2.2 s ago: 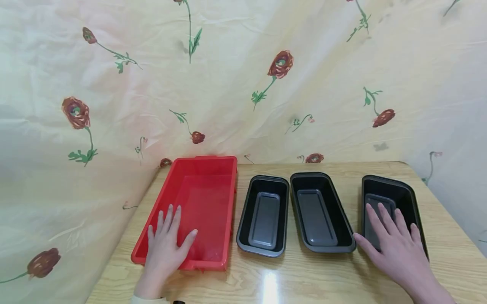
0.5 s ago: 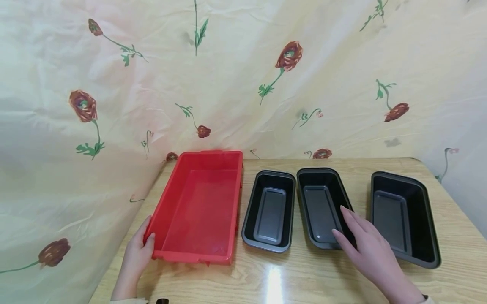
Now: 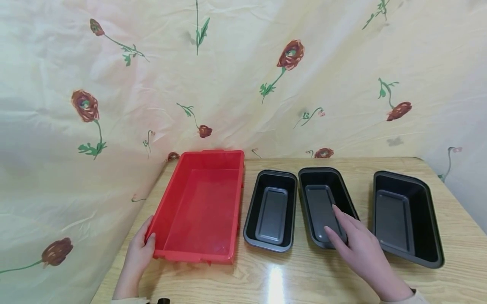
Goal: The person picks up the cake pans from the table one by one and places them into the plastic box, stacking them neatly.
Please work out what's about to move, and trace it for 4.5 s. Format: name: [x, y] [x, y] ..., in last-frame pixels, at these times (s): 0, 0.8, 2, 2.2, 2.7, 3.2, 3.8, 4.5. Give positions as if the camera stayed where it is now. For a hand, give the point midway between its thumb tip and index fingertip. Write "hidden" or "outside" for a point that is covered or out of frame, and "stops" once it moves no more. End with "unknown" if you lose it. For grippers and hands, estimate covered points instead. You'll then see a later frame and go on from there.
black rectangular cake pan: [272, 210] [272, 210] [272, 210] [271, 211] [272, 211] [272, 211] [277, 208] [280, 201]
right hand: [336, 217] [311, 223] [299, 229] [296, 227] [299, 228] [302, 228] [309, 225] [314, 216]

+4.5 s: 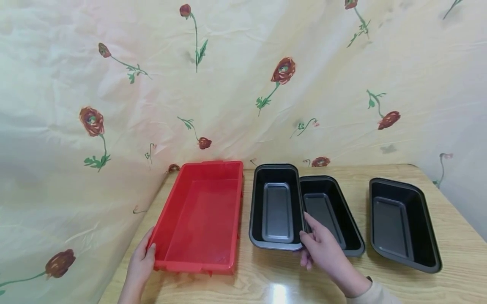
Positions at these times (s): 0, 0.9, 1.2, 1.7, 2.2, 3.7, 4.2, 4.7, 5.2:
black rectangular cake pan: [277, 207] [262, 197] [258, 195] [251, 196] [240, 197] [210, 204] [205, 207] stops
right hand: [310, 222] [295, 210] [290, 208] [283, 207] [271, 207] [234, 214] [225, 217] [221, 221] [222, 226]

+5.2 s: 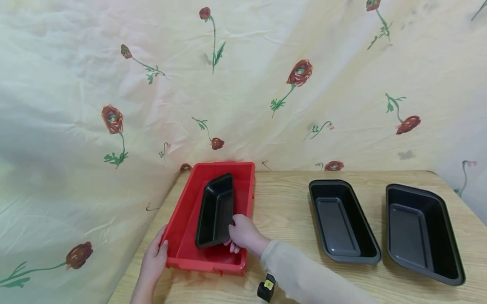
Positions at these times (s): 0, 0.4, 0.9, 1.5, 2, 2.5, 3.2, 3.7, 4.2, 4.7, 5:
right hand: [234, 227] [236, 226] [238, 224] [234, 244] [242, 237] [263, 231] [326, 231] [365, 234] [384, 240] [385, 244] [385, 245]

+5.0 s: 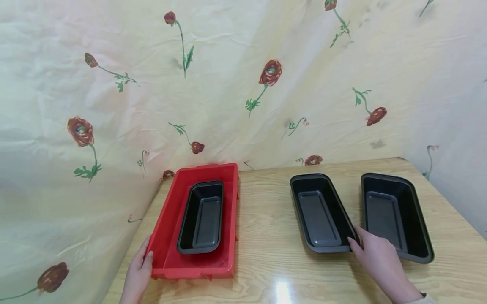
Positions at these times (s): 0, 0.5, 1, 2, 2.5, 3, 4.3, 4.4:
black rectangular cake pan: [322, 213] [321, 213] [319, 213] [317, 212] [312, 211] [307, 210] [285, 204] [284, 203]
right hand: [362, 233] [362, 232] [356, 233] [354, 231] [350, 231] [345, 229] [319, 219] [318, 218]

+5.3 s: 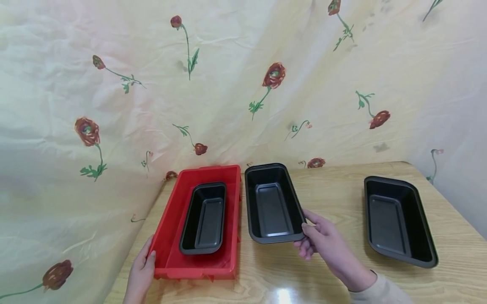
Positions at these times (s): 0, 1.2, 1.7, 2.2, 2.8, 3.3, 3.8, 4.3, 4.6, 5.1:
black rectangular cake pan: [274, 203] [255, 202] [248, 202] [237, 204] [221, 209] [212, 209] [206, 210] [203, 212] stops
right hand: [308, 216] [288, 214] [282, 212] [270, 213] [251, 217] [241, 216] [232, 216] [227, 218] [226, 218] [220, 219]

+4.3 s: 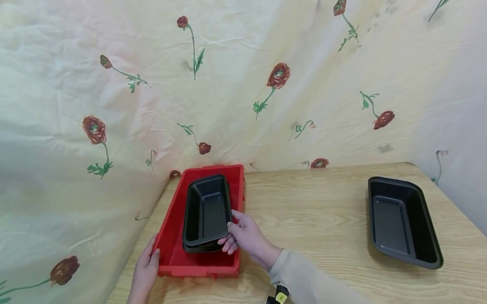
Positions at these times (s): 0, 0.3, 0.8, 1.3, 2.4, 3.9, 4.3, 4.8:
right hand: [230, 216] [229, 217] [224, 218] [225, 218] [224, 236] [236, 238] [249, 236] [271, 237]

